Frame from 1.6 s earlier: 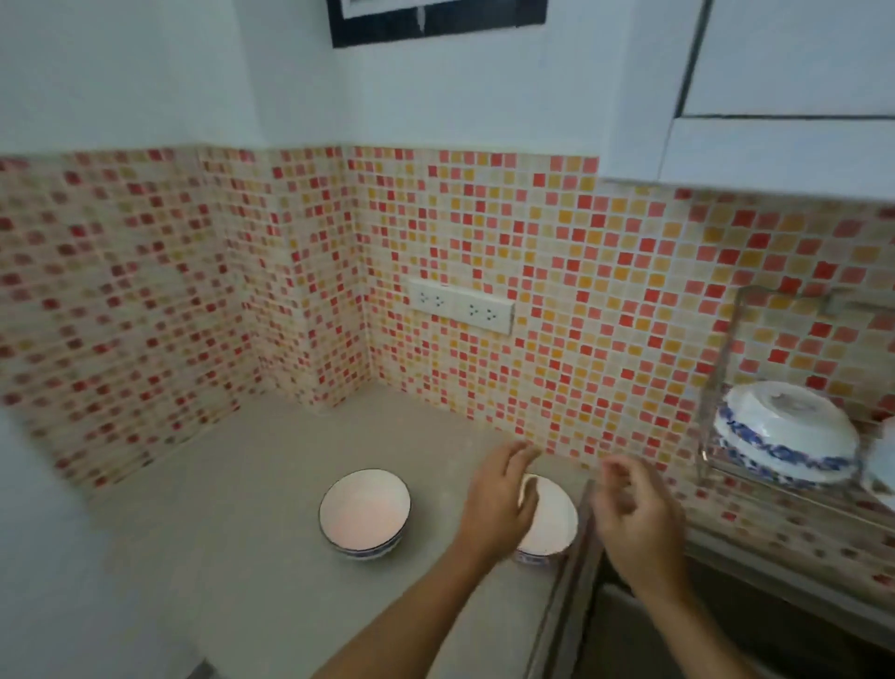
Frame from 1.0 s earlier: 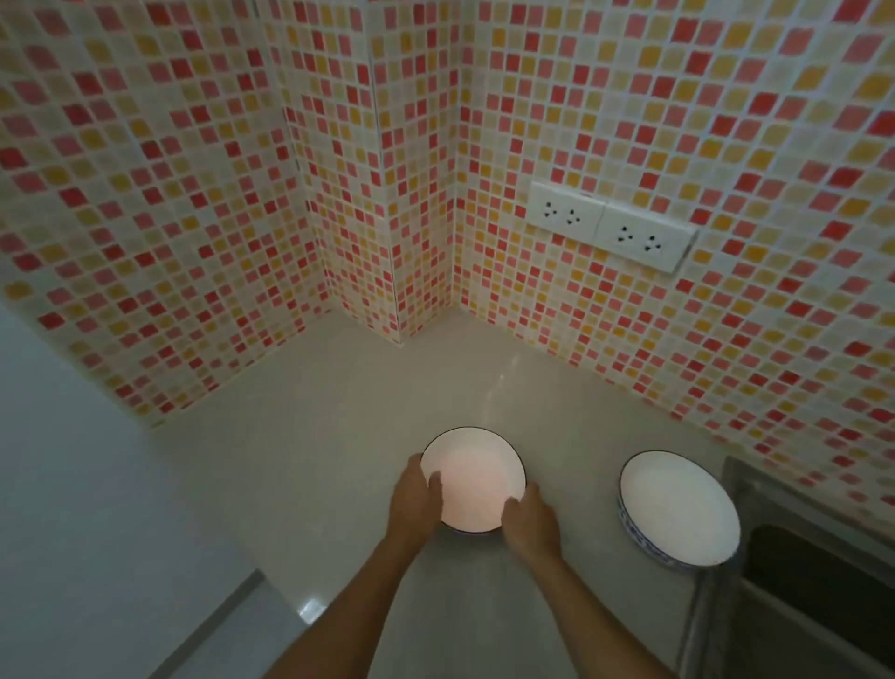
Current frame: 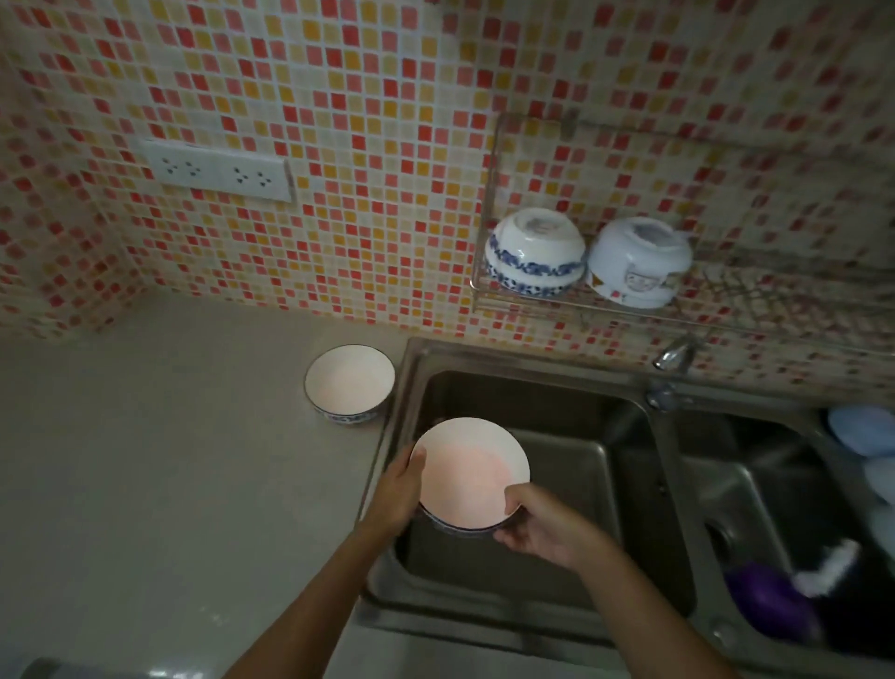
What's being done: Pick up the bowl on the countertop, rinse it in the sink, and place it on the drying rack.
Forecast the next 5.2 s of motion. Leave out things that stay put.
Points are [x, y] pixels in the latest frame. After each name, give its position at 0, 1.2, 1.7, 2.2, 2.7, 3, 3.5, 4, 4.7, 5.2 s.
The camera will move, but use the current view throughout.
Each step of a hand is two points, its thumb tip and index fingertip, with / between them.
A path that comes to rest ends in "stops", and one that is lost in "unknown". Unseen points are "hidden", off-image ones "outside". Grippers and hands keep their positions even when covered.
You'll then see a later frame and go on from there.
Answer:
white bowl with dark blue medallion band: [470, 476] [560, 497] [564, 509] [603, 403] [705, 266] [756, 219] [765, 195] [724, 219] [648, 251] [642, 255]
left hand: [422, 444]/[431, 439] [484, 564]/[464, 527] [486, 557]/[464, 519] [506, 423]/[488, 389] [576, 307]/[561, 256] [579, 295]/[561, 245] [618, 257]/[605, 212] [627, 258]/[614, 223] [647, 264]/[624, 216] [642, 270]/[643, 212]
right hand: [504, 511]/[493, 500] [603, 527]/[592, 469] [590, 541]/[604, 495] [625, 463]/[609, 435] [716, 315]/[700, 298] [753, 260]/[751, 244] [741, 240]/[780, 214] [699, 267]/[754, 220] [658, 297]/[682, 223] [644, 298]/[663, 230]

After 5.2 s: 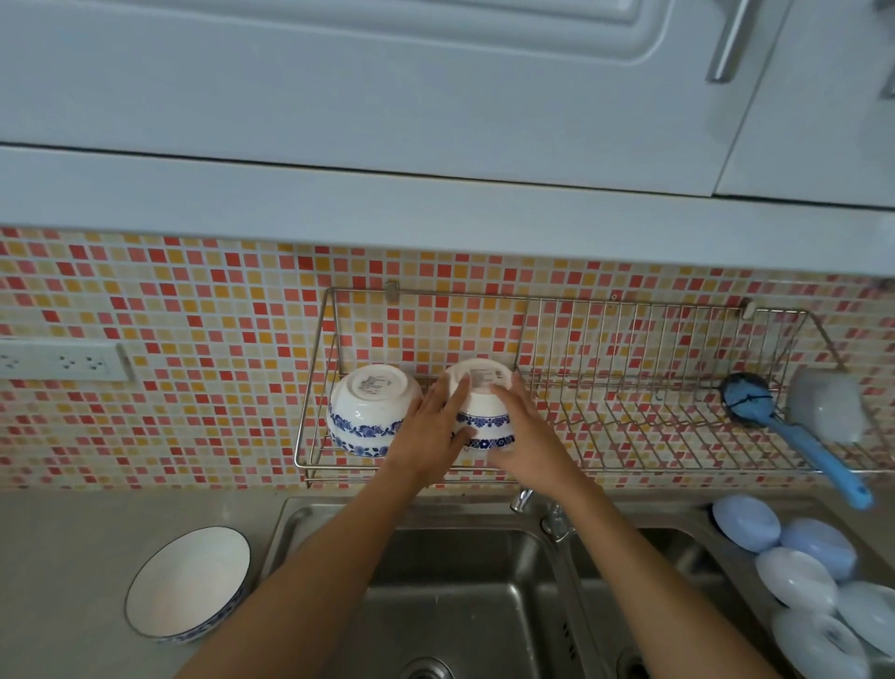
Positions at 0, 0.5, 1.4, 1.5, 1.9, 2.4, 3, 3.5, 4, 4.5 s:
white bowl with blue floral bands: [189, 584] [189, 584] [189, 584] [189, 584] [192, 585] [227, 635] outside outside outside outside
left hand: [475, 422]/[466, 369] [459, 413]/[453, 378] [159, 563]/[136, 521] [141, 577]/[113, 541] [132, 621]/[134, 584] [184, 603]/[206, 589] outside outside outside outside
right hand: [485, 448]/[489, 381] [489, 422]/[516, 377] [258, 597]/[281, 549] [212, 596]/[259, 545] [207, 619]/[227, 604] [223, 665]/[248, 646] outside outside outside outside/[470, 660]

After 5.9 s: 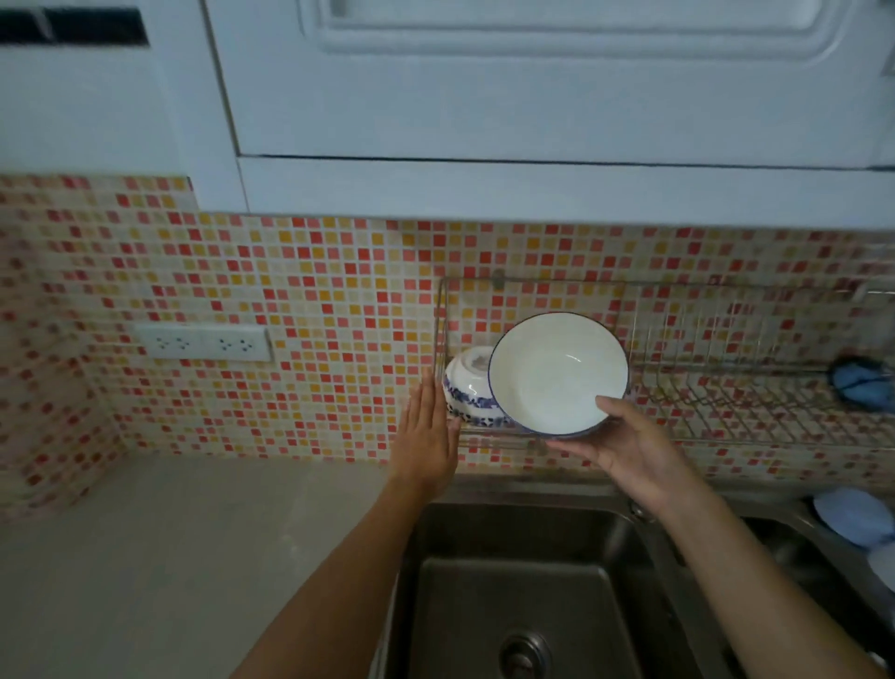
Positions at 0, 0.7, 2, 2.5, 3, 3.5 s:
white bowl with blue floral bands: [558, 375] [543, 327] [483, 374] [492, 373] stops
left hand: [456, 416]/[438, 379] [457, 417]/[439, 379] [459, 418]/[440, 378] [511, 378]/[480, 333] [517, 390]/[481, 347] [504, 373]/[479, 342]
right hand: [589, 406]/[583, 380] [523, 363]/[564, 320] [499, 413]/[485, 352] [591, 379]/[613, 346] [567, 396]/[592, 363] [569, 392]/[595, 354]

